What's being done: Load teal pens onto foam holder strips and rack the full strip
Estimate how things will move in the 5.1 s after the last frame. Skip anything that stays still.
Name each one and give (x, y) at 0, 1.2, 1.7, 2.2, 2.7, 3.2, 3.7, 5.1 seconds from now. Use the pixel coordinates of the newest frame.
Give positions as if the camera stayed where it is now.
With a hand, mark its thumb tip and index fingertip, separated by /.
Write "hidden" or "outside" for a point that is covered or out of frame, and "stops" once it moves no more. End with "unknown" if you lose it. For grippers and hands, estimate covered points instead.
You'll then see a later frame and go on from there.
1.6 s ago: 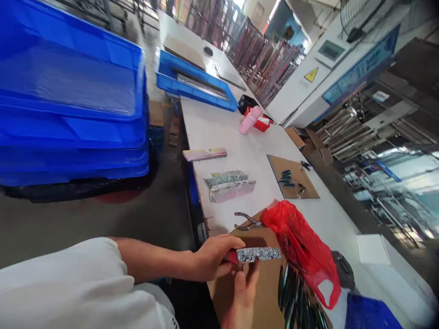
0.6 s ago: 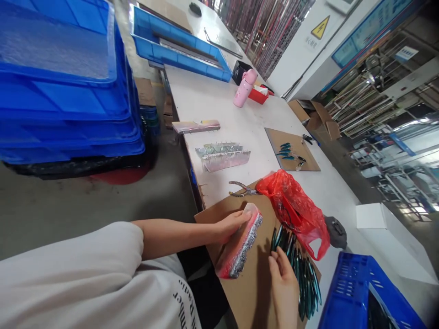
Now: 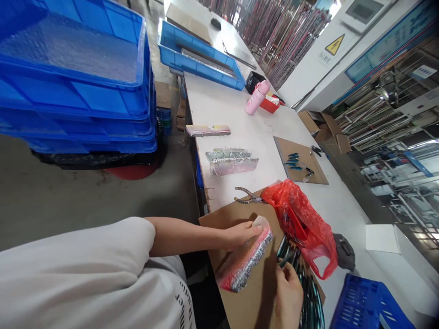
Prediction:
teal pen: (286, 260) (290, 270) (295, 280) (296, 284) (297, 277) (295, 273) (292, 251) (293, 260)
left hand: (263, 227)/(262, 234) (267, 246)/(263, 243) (267, 247)/(262, 242) (267, 247)/(261, 243) (266, 246)/(258, 243) (266, 244)/(264, 241) (264, 229)/(265, 230) (265, 235)/(263, 234)
right hand: (279, 264)/(281, 262) (284, 269)/(289, 264) (285, 273)/(291, 268) (284, 272)/(291, 266) (283, 264)/(289, 259) (283, 263)/(289, 256) (290, 287)/(295, 284) (275, 270)/(280, 265)

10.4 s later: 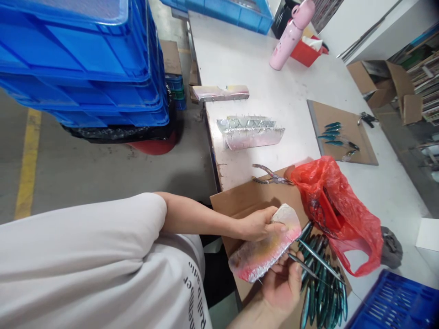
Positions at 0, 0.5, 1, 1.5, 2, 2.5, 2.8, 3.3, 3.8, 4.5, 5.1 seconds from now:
teal pen: hidden hidden hidden hidden hidden (320, 293) (315, 323) (300, 290) (300, 289) (301, 290) (305, 290)

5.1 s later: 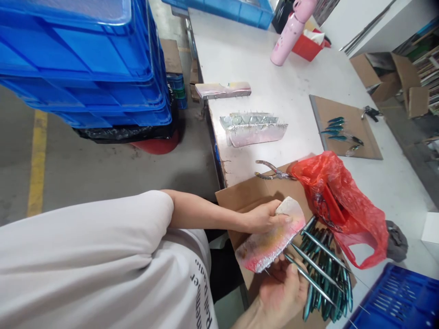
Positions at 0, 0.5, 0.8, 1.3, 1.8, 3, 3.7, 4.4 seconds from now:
teal pen: (311, 281) (299, 267) (297, 267) (299, 270) (300, 272) (300, 273) (313, 282) (309, 282)

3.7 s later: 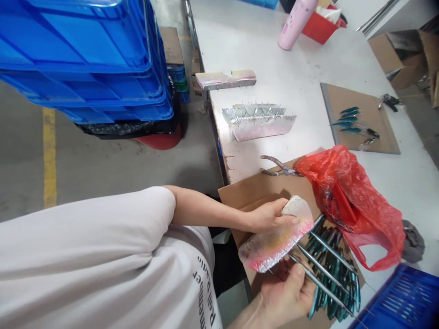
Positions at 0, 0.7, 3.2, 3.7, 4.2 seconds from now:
pink and silver foam holder strip: (276, 236) (275, 236) (266, 224) (269, 225) (269, 227)
teal pen: (333, 251) (335, 253) (319, 205) stops
teal pen: (323, 270) (324, 270) (312, 208) (313, 206) (314, 210)
left hand: (299, 222)/(295, 214) (298, 221)/(295, 213) (288, 210)/(284, 225) stops

